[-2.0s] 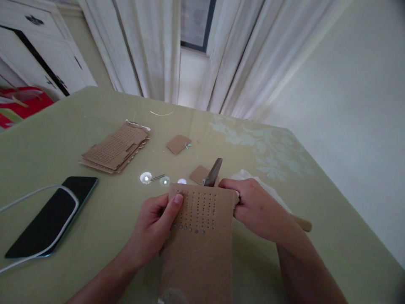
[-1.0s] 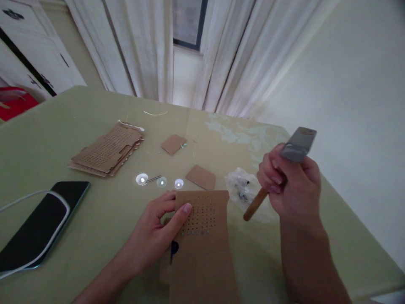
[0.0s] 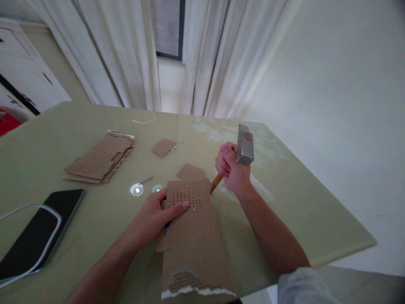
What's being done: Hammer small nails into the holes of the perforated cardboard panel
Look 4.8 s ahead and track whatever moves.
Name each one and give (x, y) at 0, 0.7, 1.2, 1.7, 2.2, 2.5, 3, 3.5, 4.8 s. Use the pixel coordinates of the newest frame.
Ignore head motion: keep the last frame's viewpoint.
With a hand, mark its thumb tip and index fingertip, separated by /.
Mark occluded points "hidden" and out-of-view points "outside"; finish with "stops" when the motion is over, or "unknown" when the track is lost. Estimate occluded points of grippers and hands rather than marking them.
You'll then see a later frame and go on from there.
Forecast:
perforated cardboard panel: (192, 236) (187, 223) (186, 226) stops
wooden-handled hammer: (232, 165) (231, 166) (255, 181) (243, 171) (232, 172) (227, 178) (223, 182) (219, 187) (262, 207)
small metal nail: (146, 182) (146, 182) (151, 181) (151, 181) (147, 178) (156, 181) (194, 194) (193, 197) (198, 200)
left hand: (191, 202)/(187, 197) (176, 184)/(175, 189) (148, 181)/(148, 184) (147, 183)/(147, 185) (144, 179)/(144, 180) (154, 177)/(154, 178) (191, 195)/(195, 199) (193, 197)/(195, 203) (194, 203)/(196, 208)
right hand: (219, 144)/(228, 162) (208, 165)/(206, 164) (227, 183)/(232, 200) (231, 177)/(231, 196) (227, 178)/(225, 198) (223, 181)/(221, 198) (218, 181)/(213, 187) (215, 190)/(209, 195) (259, 229)/(271, 249)

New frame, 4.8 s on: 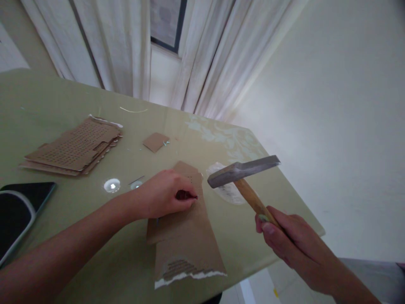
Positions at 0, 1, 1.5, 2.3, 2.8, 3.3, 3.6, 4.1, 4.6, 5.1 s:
wooden-handled hammer: (256, 204) (243, 216) (242, 216) (251, 204) (260, 179) (266, 185) (265, 181) (264, 181) (262, 179) (260, 179)
small metal nail: (137, 180) (137, 180) (137, 180) (137, 180) (140, 179) (200, 188) (195, 196) stops
left hand: (191, 200)/(193, 205) (186, 202)/(187, 206) (193, 219)/(194, 201) (195, 208)/(198, 186) (133, 182)/(133, 182) (195, 187)/(197, 190) (195, 194)/(196, 200) (197, 194)/(198, 202) (197, 194)/(196, 202) (197, 195)/(194, 203)
right hand: (255, 224)/(261, 241) (242, 227)/(255, 245) (239, 227)/(251, 244) (247, 217)/(251, 235) (248, 186)/(238, 192) (252, 189)/(243, 193) (252, 186)/(243, 191) (251, 187)/(241, 192) stops

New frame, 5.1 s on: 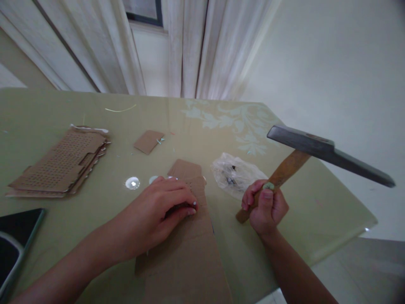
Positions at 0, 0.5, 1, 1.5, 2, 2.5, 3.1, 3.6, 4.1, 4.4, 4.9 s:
wooden-handled hammer: (282, 174) (280, 175) (252, 182) (270, 221) (260, 220) (287, 221) (269, 235) (277, 234) (274, 230) (272, 231) (258, 230)
small metal nail: (195, 205) (197, 208) (197, 206) (198, 207) (200, 211) (200, 209) (199, 212) (201, 212) (201, 212) (201, 212) hidden
left hand: (195, 206)/(193, 215) (195, 208)/(192, 218) (195, 208)/(195, 214) (195, 207)/(196, 213) (197, 210)/(196, 217) (197, 212)/(195, 218) (197, 215)/(197, 217) (206, 243)/(208, 197) stops
right hand: (266, 188)/(252, 193) (264, 188)/(251, 192) (255, 194)/(246, 200) (276, 240)/(279, 252) (276, 240)/(285, 259) (288, 247)/(286, 255) (276, 254)/(279, 266) (281, 253)/(279, 262) (274, 245)/(278, 258) (271, 246)/(276, 261) (259, 242)/(265, 257)

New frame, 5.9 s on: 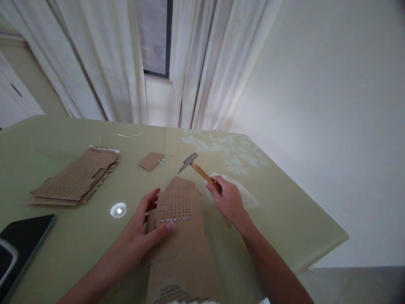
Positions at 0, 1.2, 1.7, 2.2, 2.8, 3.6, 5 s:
perforated cardboard panel: (179, 243) (179, 239) (177, 243) (179, 245) (176, 245) (160, 227) (155, 224)
wooden-handled hammer: (209, 179) (213, 176) (207, 175) (209, 182) (207, 189) (186, 175) (186, 175)
small cardboard rectangle: (181, 184) (189, 170) (189, 171) (192, 178) stops
left hand: (170, 213)/(159, 190) (171, 229)/(168, 217) (171, 230)/(166, 214) (172, 231)/(169, 215) (169, 225)/(166, 215) (151, 206)/(150, 201) (137, 227)/(131, 242)
right hand: (208, 184)/(208, 183) (216, 186)/(214, 179) (215, 184)/(203, 171) (213, 190)/(207, 177) (213, 196)/(206, 184) (187, 198)/(188, 183) (158, 203)/(155, 198)

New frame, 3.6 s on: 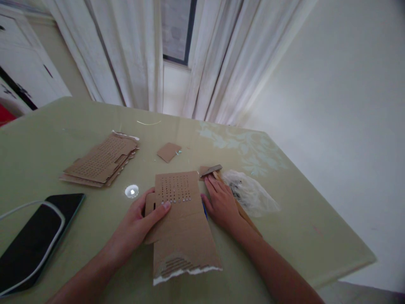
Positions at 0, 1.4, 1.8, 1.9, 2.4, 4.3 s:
perforated cardboard panel: (180, 221) (181, 222) (182, 222) (182, 222) (184, 221) (202, 206)
left hand: (172, 199)/(168, 192) (161, 219)/(154, 233) (161, 215)/(160, 228) (159, 213)/(159, 227) (164, 209)/(160, 225) (143, 247)/(151, 244)
right hand: (202, 193)/(203, 178) (185, 200)/(179, 193) (183, 203)/(178, 200) (183, 200)/(178, 199) (185, 199)/(180, 199) (199, 188)/(201, 198)

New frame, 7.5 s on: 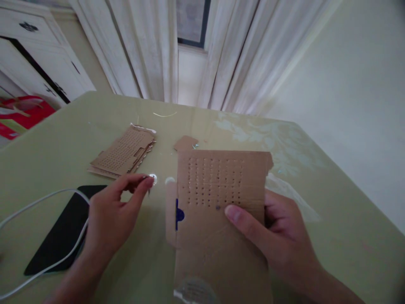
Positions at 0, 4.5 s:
perforated cardboard panel: (221, 226) (186, 250)
right hand: (226, 207)/(219, 206) (193, 261)/(205, 264)

